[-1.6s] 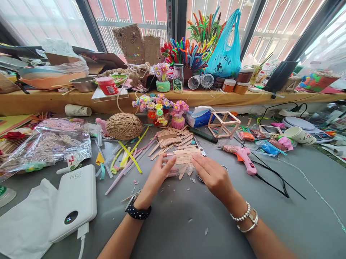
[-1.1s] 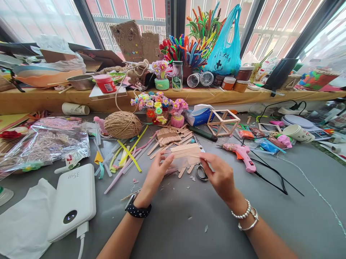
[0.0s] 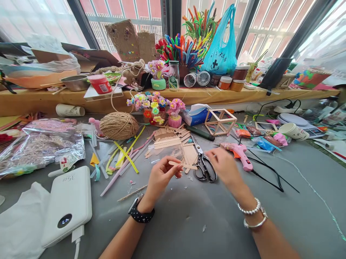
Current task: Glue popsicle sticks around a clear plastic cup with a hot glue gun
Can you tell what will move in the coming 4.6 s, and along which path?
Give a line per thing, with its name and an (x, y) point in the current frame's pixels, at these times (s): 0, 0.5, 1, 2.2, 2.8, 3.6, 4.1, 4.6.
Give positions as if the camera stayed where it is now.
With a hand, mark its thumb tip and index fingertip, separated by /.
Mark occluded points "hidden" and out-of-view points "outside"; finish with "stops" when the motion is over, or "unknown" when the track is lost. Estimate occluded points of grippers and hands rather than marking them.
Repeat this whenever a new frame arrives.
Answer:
pink hot glue gun: (238, 150) (238, 149) (231, 140) (202, 149) stops
right hand: (207, 151)/(207, 157) (233, 153)/(243, 152) (228, 147)/(235, 147) (203, 159)/(210, 150) (203, 159)/(210, 150) (204, 159)/(211, 150) (207, 159)/(212, 150) (207, 159)/(211, 149)

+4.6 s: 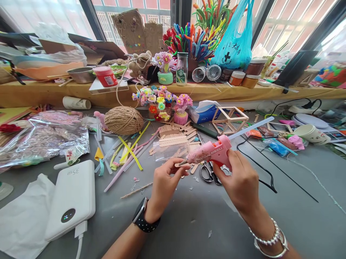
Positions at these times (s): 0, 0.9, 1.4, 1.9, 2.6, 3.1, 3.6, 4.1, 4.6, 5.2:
pink hot glue gun: (215, 150) (216, 150) (218, 149) (219, 149) (219, 148) (220, 148) (220, 148) (220, 148) (221, 148) (223, 146)
right hand: (216, 160)/(221, 150) (219, 160)/(223, 151) (220, 159)/(224, 151) (220, 158)/(226, 150) (221, 158)/(226, 150) (222, 159)/(226, 149) (223, 159)/(227, 149) (224, 159)/(227, 149) (225, 158)/(227, 149) (226, 157)/(230, 150)

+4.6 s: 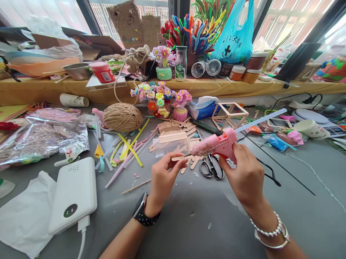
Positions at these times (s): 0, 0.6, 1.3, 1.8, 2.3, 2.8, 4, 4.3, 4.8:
pink hot glue gun: (221, 143) (223, 142) (224, 141) (225, 140) (226, 140) (228, 139) (231, 136) (231, 136) (234, 135)
left hand: (185, 160)/(183, 157) (185, 159)/(182, 157) (182, 159)/(180, 155) (182, 159)/(179, 154) (181, 158)/(178, 154) (180, 158)/(178, 154) (178, 157)/(176, 153) stops
right hand: (225, 153)/(226, 144) (225, 152)/(229, 145) (229, 151)/(231, 144) (230, 151)/(233, 142) (232, 150)/(234, 142) (233, 150)/(234, 142) (236, 148)/(236, 139) (236, 148)/(236, 140) (238, 147)/(238, 141)

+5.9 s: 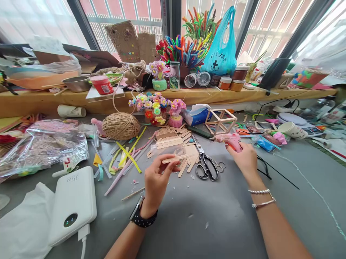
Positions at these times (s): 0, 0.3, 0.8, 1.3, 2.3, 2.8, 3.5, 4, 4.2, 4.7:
wooden popsicle stick: (177, 158) (178, 158) (180, 159) (185, 162) (190, 165) (193, 164) (195, 166) (195, 167) (195, 166) (203, 162)
pink hot glue gun: (230, 140) (227, 144) stops
left hand: (175, 161)/(174, 157) (175, 161)/(173, 157) (176, 161)/(175, 158) (179, 162)/(178, 160) (184, 166)/(184, 164) (188, 169)/(187, 166) (192, 173)/(191, 169) (191, 171)/(192, 171) (193, 174)/(193, 173) (153, 147)/(148, 149)
right hand: (227, 146)/(233, 149) (225, 149)/(231, 150) (220, 144)/(219, 146) (188, 171)/(187, 165) (196, 167)/(194, 163) (199, 165)/(196, 161) (199, 167)/(196, 166) (197, 169)/(194, 167) (196, 169)/(194, 169) (204, 164)/(203, 164)

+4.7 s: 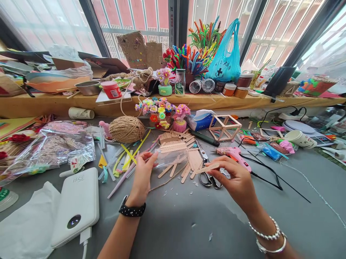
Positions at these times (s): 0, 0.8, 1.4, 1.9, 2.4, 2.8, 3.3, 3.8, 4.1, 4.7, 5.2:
clear plastic cup covered with popsicle sticks: (171, 153) (186, 159) (188, 159) (189, 160) (195, 161) (196, 162) (197, 164) (197, 164) (198, 164) (198, 164) (194, 159)
wooden popsicle stick: (207, 168) (216, 162) (216, 161) (218, 165) (201, 163) (200, 165) (201, 165) (201, 165) (201, 165) (201, 166) (198, 162)
left hand: (157, 151)/(152, 152) (180, 161)/(183, 163) (181, 161)/(183, 165) (182, 163)/(184, 166) (190, 169)/(192, 168) (193, 172)/(194, 169) (194, 174)/(195, 169) (194, 173)/(195, 170) (194, 172)/(195, 170) (192, 172)/(195, 171) (183, 166)/(186, 165)
right hand: (209, 171)/(207, 170) (219, 167)/(216, 162) (219, 166)/(216, 159) (217, 166)/(212, 159) (214, 170)/(207, 163) (212, 172)/(202, 167) (212, 171)/(201, 167) (208, 172)/(199, 167) (207, 172)/(199, 167) (207, 172)/(199, 167) (219, 161)/(219, 154)

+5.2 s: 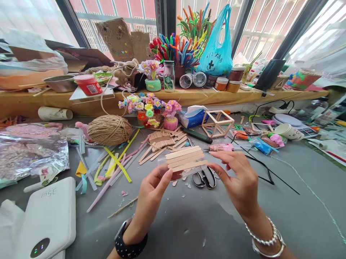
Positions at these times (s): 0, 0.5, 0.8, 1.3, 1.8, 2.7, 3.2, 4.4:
left hand: (173, 171)/(177, 168) (171, 171)/(176, 169) (171, 174)/(176, 171) (172, 174)/(176, 170) (169, 173)/(174, 169) (171, 172)/(176, 170) (174, 173)/(178, 169) (168, 169)/(171, 176)
right hand: (212, 163)/(212, 155) (211, 165)/(212, 159) (212, 165)/(213, 159) (210, 166)/(212, 160) (208, 160)/(203, 153) (210, 157)/(199, 151) (210, 156)/(200, 151) (204, 161)/(198, 151)

